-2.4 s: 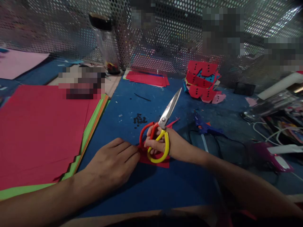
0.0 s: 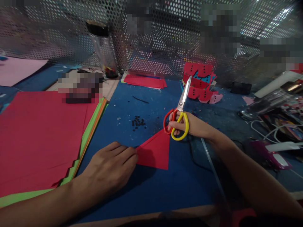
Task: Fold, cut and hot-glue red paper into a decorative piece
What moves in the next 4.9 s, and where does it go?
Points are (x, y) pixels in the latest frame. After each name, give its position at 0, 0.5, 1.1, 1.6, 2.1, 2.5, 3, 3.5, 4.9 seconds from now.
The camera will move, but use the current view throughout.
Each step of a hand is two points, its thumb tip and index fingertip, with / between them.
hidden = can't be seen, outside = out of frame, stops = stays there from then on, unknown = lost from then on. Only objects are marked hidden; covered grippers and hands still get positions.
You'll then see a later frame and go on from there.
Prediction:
scissors with red and yellow handles: (180, 109) (184, 106) (188, 103) (190, 101) (173, 116) (159, 130) (160, 127) (168, 120) (158, 102)
folded red paper triangle: (156, 151) (157, 151) (156, 150) (157, 150) (154, 155) (156, 161) (156, 159) (154, 156) (156, 150)
left hand: (134, 158)/(136, 161) (134, 158)/(135, 163) (134, 157)/(135, 163) (134, 156)/(135, 162) (132, 159)/(131, 168) (133, 159)/(132, 169) (133, 160)/(131, 170) (132, 158)/(130, 169) (135, 157)/(133, 165)
right hand: (168, 125)/(171, 123) (172, 120)/(174, 121) (175, 117)/(178, 118) (177, 115)/(180, 116) (156, 137)/(158, 133) (143, 157)/(146, 147) (144, 151)/(147, 144) (155, 142)/(157, 137) (167, 111)/(165, 111)

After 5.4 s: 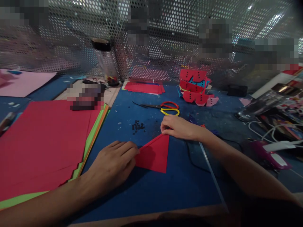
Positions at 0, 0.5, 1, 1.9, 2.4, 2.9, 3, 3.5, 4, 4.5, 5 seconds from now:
folded red paper triangle: (155, 153) (154, 153) (149, 145) (150, 149) (148, 150) (147, 147) stops
left hand: (134, 153)/(139, 156) (136, 148)/(140, 147) (132, 138)/(136, 135) (135, 140)/(138, 140) (135, 143)/(141, 141) (140, 174)/(154, 169) (140, 173)/(154, 167) (140, 170)/(153, 164) stops
right hand: (163, 131)/(164, 133) (165, 133)/(166, 133) (165, 129)/(164, 130) (161, 158)/(156, 157) (156, 163)/(155, 160) (154, 159)/(155, 157) (155, 158)/(156, 155) (158, 158)/(157, 156) stops

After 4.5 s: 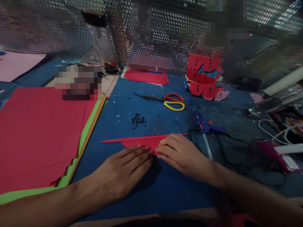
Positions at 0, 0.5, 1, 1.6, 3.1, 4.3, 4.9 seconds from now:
left hand: (142, 168)/(155, 161) (142, 168)/(154, 161) (142, 168)/(154, 160) (142, 167)/(154, 159) (142, 164)/(150, 158) (134, 161)/(138, 162) (132, 158)/(134, 162)

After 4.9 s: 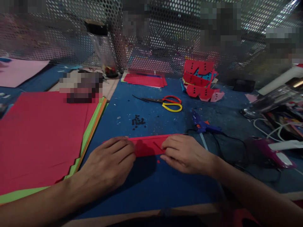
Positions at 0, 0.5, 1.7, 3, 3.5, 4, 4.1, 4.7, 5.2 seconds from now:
scissors with red and yellow handles: (160, 102) (160, 102) (160, 102) (160, 102) (160, 102) (161, 102) (160, 102) (184, 118) (173, 134)
folded red paper triangle: (149, 146) (149, 145) (152, 145) (152, 150) (138, 123) (130, 119) (130, 119) (129, 115) (130, 116)
left hand: (133, 156)/(134, 161) (140, 163)/(149, 160) (137, 154)/(145, 154) (145, 146)/(145, 147) (130, 121)/(128, 120) (123, 117)/(123, 113) (123, 117)/(123, 112) (121, 114)/(119, 113) (125, 118)/(121, 118)
right hand: (163, 158)/(165, 157) (158, 152)/(161, 151) (168, 135)/(165, 135) (169, 124)/(167, 126) (174, 108)/(171, 105) (173, 104)/(170, 101) (173, 103)/(170, 100) (179, 127)/(176, 124) (168, 142)/(174, 145)

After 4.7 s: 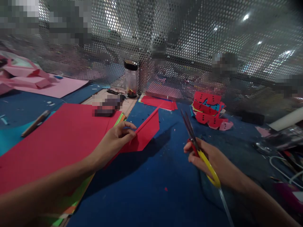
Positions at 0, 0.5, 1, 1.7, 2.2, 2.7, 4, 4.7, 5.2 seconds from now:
scissors with red and yellow handles: (196, 145) (184, 160) (184, 162) (181, 163) (178, 166) (177, 166) stops
folded red paper triangle: (145, 134) (146, 135) (143, 133) (143, 135) (148, 140) stops
left hand: (139, 133)/(136, 130) (143, 137)/(137, 136) (144, 137)/(135, 129) (142, 138)/(137, 138) (147, 145)/(142, 148) stops
right hand: (190, 153)/(187, 149) (178, 168)/(184, 173) (179, 171)/(185, 175) (179, 173)/(187, 176) (176, 177)/(185, 179) (177, 178)/(184, 180) stops

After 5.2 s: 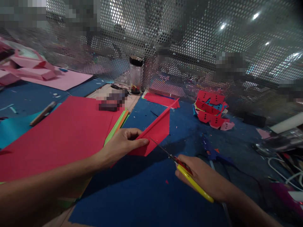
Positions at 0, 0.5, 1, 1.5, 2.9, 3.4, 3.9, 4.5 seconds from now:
scissors with red and yellow handles: (177, 161) (177, 162) (177, 161) (177, 162) (177, 163) (178, 163) (187, 156) (175, 122)
left hand: (151, 141)/(145, 144) (151, 139)/(146, 142) (151, 140)/(145, 143) (151, 140)/(145, 144) (150, 141)/(145, 143) (151, 140)/(145, 142) (149, 136)/(140, 138) (151, 140)/(145, 141)
right hand: (176, 171)/(183, 175) (176, 171)/(183, 176) (176, 171)/(183, 176) (177, 170)/(184, 176) (178, 169)/(186, 176) (179, 169)/(186, 175) (184, 160)/(193, 165) (178, 125)/(179, 122)

